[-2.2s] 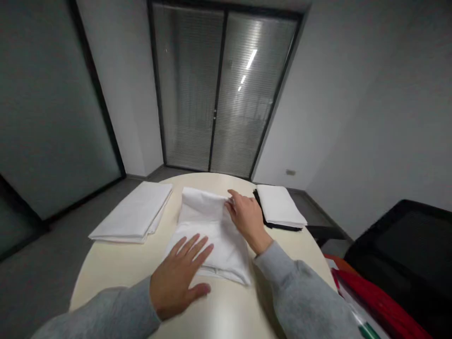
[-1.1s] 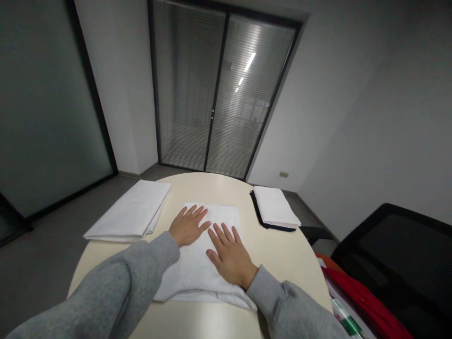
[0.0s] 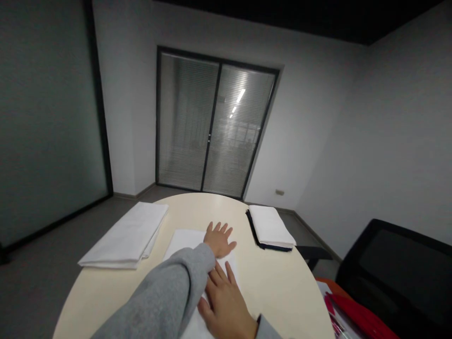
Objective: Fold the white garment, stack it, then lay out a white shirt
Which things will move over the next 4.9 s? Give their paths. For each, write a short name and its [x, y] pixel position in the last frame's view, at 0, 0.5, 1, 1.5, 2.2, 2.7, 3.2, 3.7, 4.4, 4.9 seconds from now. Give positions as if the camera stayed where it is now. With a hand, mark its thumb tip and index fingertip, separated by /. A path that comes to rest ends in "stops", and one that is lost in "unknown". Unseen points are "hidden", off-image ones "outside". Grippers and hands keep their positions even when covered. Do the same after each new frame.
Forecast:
folded white garment: [205, 275] [209, 289] [211, 292] [206, 294] [199, 299] [205, 300] [203, 300] [203, 298] [195, 286] [200, 290]
left hand: [237, 245]/[235, 232] [222, 238]/[228, 227] [221, 233]/[226, 227] [219, 239]/[230, 230] [223, 251]/[224, 238] [233, 250]/[234, 239] [225, 235]/[225, 225] [204, 317]/[211, 277] outside/[223, 310] outside/[227, 317]
right hand: [200, 301]/[194, 276] [234, 247]/[225, 246] [229, 240]/[225, 240] [225, 239]/[226, 244] [206, 301]/[215, 265] outside outside [206, 242]/[206, 232] [193, 250]/[199, 239] [209, 262]/[208, 255]

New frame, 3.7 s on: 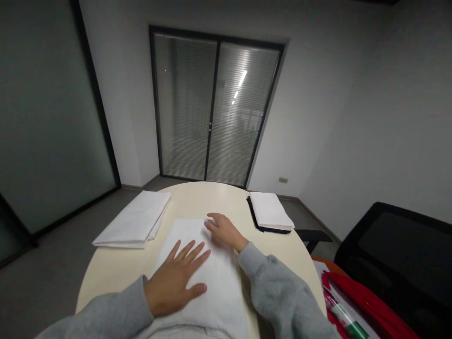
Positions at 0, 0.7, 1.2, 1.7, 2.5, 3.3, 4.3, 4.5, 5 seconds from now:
folded white garment: [204, 269] [197, 259] [201, 262] [205, 259] [200, 254] [193, 255] [191, 258] stops
left hand: [204, 283]/[211, 252] [209, 328]/[221, 278] [211, 335]/[224, 283] [214, 289]/[221, 259] [182, 267]/[194, 249] [176, 271]/[187, 248] [170, 301]/[172, 251] [164, 297]/[174, 263] [166, 299]/[174, 278]
right hand: [206, 223]/[207, 215] [195, 231]/[200, 221] [209, 240]/[209, 235] [210, 229]/[207, 222] [225, 275]/[211, 258] [216, 262]/[197, 253] [218, 274]/[197, 256] [220, 273]/[198, 258] [222, 273]/[197, 261]

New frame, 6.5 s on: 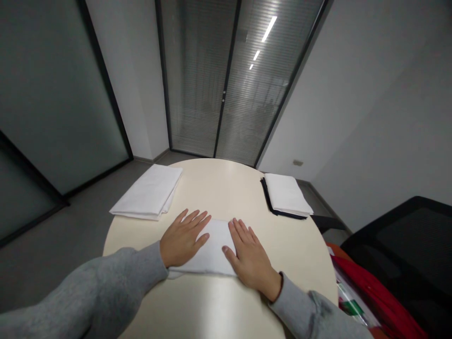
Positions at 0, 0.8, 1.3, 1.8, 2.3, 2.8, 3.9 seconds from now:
folded white garment: [213, 249] [209, 245] [208, 244] [210, 243] [211, 241] [220, 256] [219, 204]
left hand: [207, 236]/[212, 219] [172, 259]/[182, 256] [187, 248]/[189, 244] [221, 271]/[228, 238] [220, 270]/[230, 243] [221, 287]/[233, 257] [199, 204]/[209, 200]
right hand: [225, 247]/[230, 224] [235, 242]/[232, 224] [232, 248]/[229, 227] [238, 275]/[232, 247] [244, 278]/[230, 267] [229, 231]/[223, 224] [195, 232]/[200, 199]

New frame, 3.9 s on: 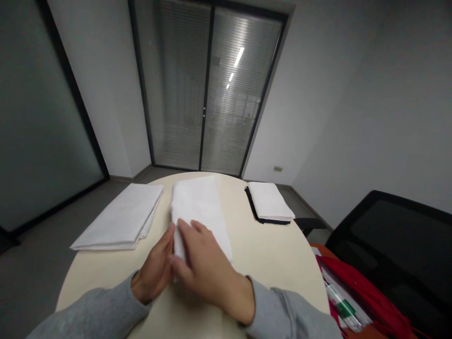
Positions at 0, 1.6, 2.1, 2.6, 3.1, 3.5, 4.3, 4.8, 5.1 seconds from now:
folded white garment: [200, 221] [274, 186] [271, 195] [269, 196] [275, 197] stops
white collared shirt: [123, 216] [123, 216] [123, 216] [123, 216] [123, 216] [123, 216] [123, 216] [133, 212] [133, 211]
left hand: [179, 223]/[191, 218] [195, 246]/[198, 240] [197, 248]/[202, 242] [197, 251]/[202, 243] [192, 247]/[198, 239] [141, 220]/[133, 208] [147, 218]/[140, 200] [132, 205]/[139, 201] [143, 219]/[143, 209]
right hand: [175, 257]/[180, 219] [276, 179]/[272, 181] [272, 191]/[275, 191] [276, 192]/[277, 190] [221, 210]/[219, 199] [204, 229]/[200, 222] stops

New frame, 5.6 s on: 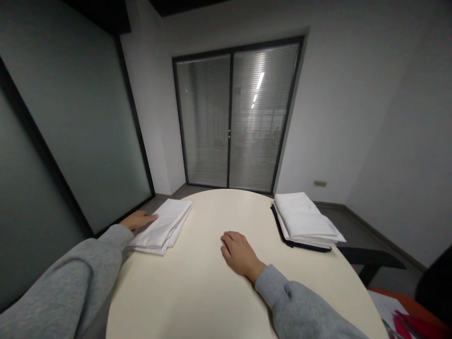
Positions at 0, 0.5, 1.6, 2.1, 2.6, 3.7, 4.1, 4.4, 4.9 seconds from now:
white collared shirt: [162, 224] [165, 215] [223, 254] [220, 264] [217, 265] [216, 241] [219, 253] [224, 251] [222, 250]
left hand: [160, 214]/[150, 218] [164, 208]/[160, 205] [219, 293]/[234, 257] [203, 247]/[207, 242] [215, 227]/[216, 217] [217, 181]/[217, 176] [225, 244]/[226, 228] [228, 269]/[229, 248] [226, 265]/[233, 267]
right hand: [224, 246]/[221, 240] [225, 247]/[221, 238] [262, 230]/[252, 232] [257, 241]/[254, 235] unknown

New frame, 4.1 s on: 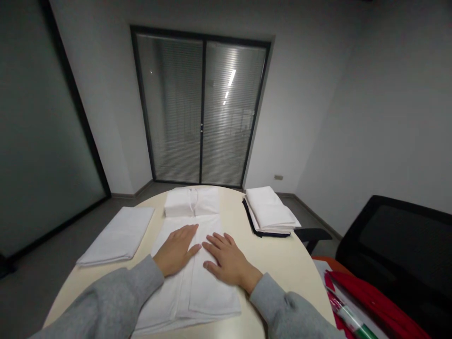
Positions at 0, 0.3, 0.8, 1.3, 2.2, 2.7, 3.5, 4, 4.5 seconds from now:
white collared shirt: [194, 257] [200, 253] [200, 254] [193, 254] [181, 262] [193, 271] stops
left hand: [200, 245]/[200, 228] [204, 271]/[204, 248] [202, 270]/[209, 269] [195, 239]/[201, 234] [133, 229]/[137, 218] [170, 265]/[179, 252] [181, 234]/[189, 215] [195, 253]/[197, 224] [202, 278]/[209, 267]
right hand: [205, 266]/[202, 244] [206, 260]/[207, 253] [200, 249]/[198, 235] [189, 262]/[189, 248] [217, 247]/[208, 240] [258, 229]/[250, 219] [218, 259]/[215, 232] [231, 233]/[227, 235] [302, 183]/[313, 176]

